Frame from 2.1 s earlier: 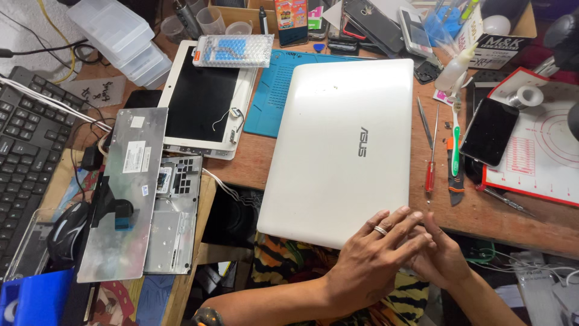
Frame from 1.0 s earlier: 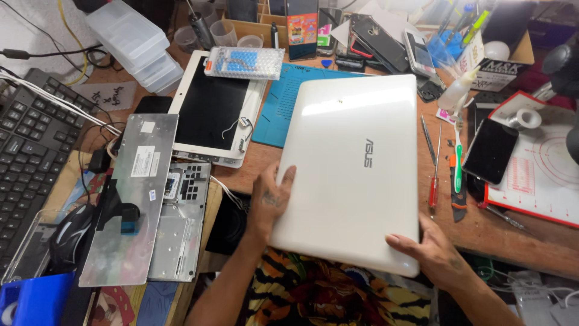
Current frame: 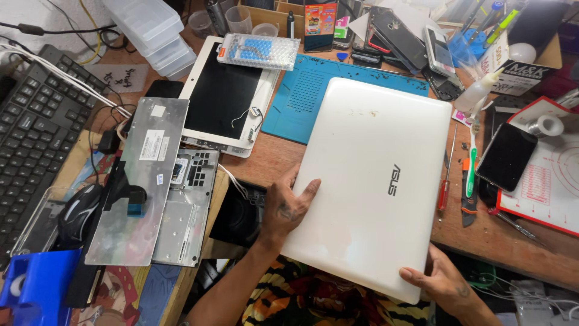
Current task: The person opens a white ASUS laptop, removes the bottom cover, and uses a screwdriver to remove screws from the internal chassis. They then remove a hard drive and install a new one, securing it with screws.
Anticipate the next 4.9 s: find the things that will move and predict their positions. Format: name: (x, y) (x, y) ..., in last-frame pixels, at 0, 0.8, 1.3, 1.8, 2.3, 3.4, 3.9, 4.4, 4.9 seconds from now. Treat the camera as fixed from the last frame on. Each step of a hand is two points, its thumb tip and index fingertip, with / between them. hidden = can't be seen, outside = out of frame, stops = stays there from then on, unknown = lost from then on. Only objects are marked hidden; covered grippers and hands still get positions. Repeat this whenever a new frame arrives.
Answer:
white ASUS laptop: (369, 183) (375, 170) (366, 160) (371, 159) (371, 161) (418, 141) (365, 169) (348, 176) (351, 180)
left hand: (319, 180)/(314, 172) (318, 166)/(303, 153) (385, 288)/(392, 234) (378, 288)/(404, 252) (382, 267)/(384, 222) (345, 228)/(311, 193) (335, 176)/(347, 157) (300, 207)/(318, 202) (304, 210)/(321, 204)
right hand: (404, 267)/(405, 245) (400, 252)/(397, 231) (418, 222)/(395, 212) (417, 222)/(397, 214) (410, 224)/(389, 209) (461, 227)/(469, 206) (463, 254)/(455, 206) (414, 250)/(398, 213) (407, 247)/(390, 214)

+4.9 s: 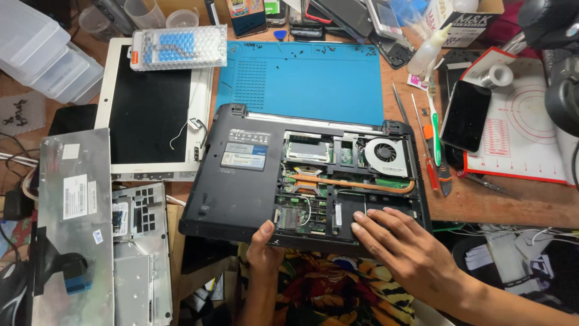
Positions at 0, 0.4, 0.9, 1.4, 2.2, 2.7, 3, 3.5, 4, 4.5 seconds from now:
red-handled screwdriver: (425, 149) (425, 149) (425, 149) (425, 149) (442, 142) (441, 101) (453, 57) (437, 46) (460, 43) (454, 44)
left hand: (267, 224)/(283, 211) (277, 229)/(286, 216) (274, 231)/(293, 228) (274, 247)/(278, 228) (303, 131)/(308, 128) (265, 68)/(267, 66) (260, 73)/(261, 65) (285, 60)/(284, 48) (318, 38)/(323, 32) (321, 44)/(322, 39)
right hand: (379, 249)/(355, 221) (381, 245)/(358, 218) (374, 233)/(351, 210) (371, 231)/(364, 201) (451, 160)/(463, 153) (440, 100)/(453, 88) (430, 64)/(433, 65) (421, 46)/(427, 47) (444, 48)/(452, 48) (439, 51)/(447, 48)

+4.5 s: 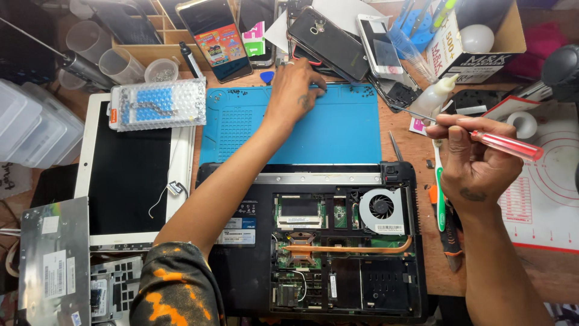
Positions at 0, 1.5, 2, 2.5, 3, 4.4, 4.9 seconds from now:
red-handled screwdriver: (470, 135) (505, 137) (467, 148) (443, 153) (439, 156) (435, 155) (436, 160)
left hand: (319, 93)/(320, 88) (351, 149)/(348, 143) (340, 149)/(337, 144) (338, 148)/(336, 144) (329, 140)/(326, 136) (328, 139)/(327, 130) (477, 184)/(468, 149)
right hand: (453, 129)/(462, 125) (480, 134)/(479, 136) (448, 146)/(451, 143) (419, 159)/(424, 154) (414, 164)/(419, 159) (416, 172)/(411, 167) (408, 163)/(421, 158)

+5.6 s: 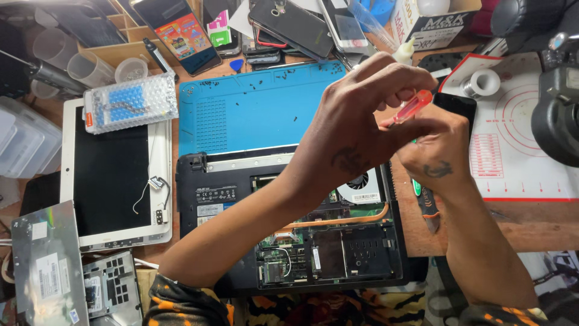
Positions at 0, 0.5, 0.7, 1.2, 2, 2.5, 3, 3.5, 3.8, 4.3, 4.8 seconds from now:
red-handled screwdriver: (400, 118) (402, 105) (405, 103) (485, 93) (442, 96) (432, 98) (428, 86) (427, 91) (423, 91) (421, 94) (419, 83)
small black screw: (295, 119) (295, 119) (295, 119) (317, 123) (350, 129) (364, 132) hidden hidden hidden hidden hidden
left hand: (441, 128)/(431, 80) (369, 111)/(413, 78) (302, 82)/(308, 65) (294, 111)/(297, 107) (345, 132)/(350, 116) (360, 138)/(366, 125) (363, 147)/(396, 112) (365, 147)/(395, 110) (363, 134)/(382, 110) (357, 132)/(375, 118) (387, 127)/(386, 119)
right hand: (397, 133)/(394, 125) (382, 128)/(380, 114) (388, 113)/(394, 114) (438, 96)/(439, 95) (404, 105)/(407, 106) (396, 109)/(409, 114) (402, 97)/(418, 104) (405, 100)/(413, 103) (405, 101)/(401, 96) (392, 106)/(410, 104) (388, 103)/(396, 98)

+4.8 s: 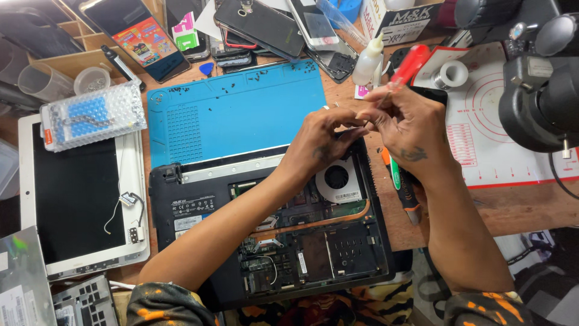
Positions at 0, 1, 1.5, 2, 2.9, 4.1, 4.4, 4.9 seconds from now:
red-handled screwdriver: (393, 88) (395, 102) (392, 102) (396, 97) (392, 108) (402, 110) (396, 110) (392, 117)
left hand: (364, 132)/(363, 124) (355, 124)/(350, 125) (361, 129)/(352, 129) (362, 132)/(368, 124) (357, 139)/(370, 134) (366, 134)/(373, 129) (365, 131)/(375, 129) (356, 139)/(368, 134)
right hand: (364, 109)/(371, 104) (368, 109)/(391, 110) (370, 112)/(388, 110) (363, 109)/(394, 118) (385, 117)/(418, 79) (386, 108)/(421, 73) (384, 109)/(417, 77) (374, 113)/(411, 76)

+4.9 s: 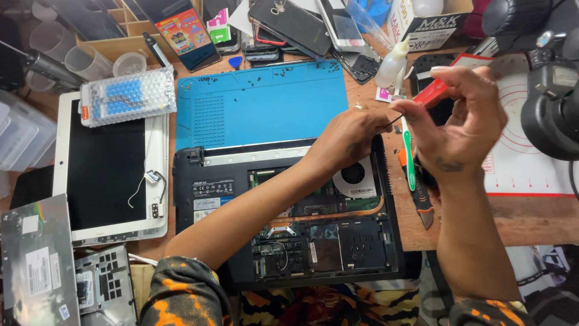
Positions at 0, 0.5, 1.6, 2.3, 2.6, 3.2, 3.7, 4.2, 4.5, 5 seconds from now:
red-handled screwdriver: (416, 102) (431, 95) (408, 93) (443, 88) (463, 79) (473, 83) (477, 86) (454, 101) (461, 94) (460, 94)
small black screw: hidden hidden hidden hidden hidden (351, 99) (349, 100) (365, 118) (362, 121) (360, 120)
left hand: (376, 132)/(388, 128) (374, 134)/(391, 125) (309, 83)/(317, 73) (273, 67)/(272, 66) (320, 83)/(320, 78) (348, 102)/(346, 99) (343, 102)/(343, 97) (351, 125)/(362, 118) (358, 127)/(359, 120) (351, 125)/(356, 119)
right hand: (399, 98)/(437, 62) (403, 106)/(404, 100) (393, 103)/(411, 104) (418, 89)/(433, 93) (421, 82)/(435, 79) (427, 89)/(440, 83) (426, 88)/(438, 86) (409, 105)/(420, 106) (414, 102)/(425, 102) (411, 104)/(423, 102)

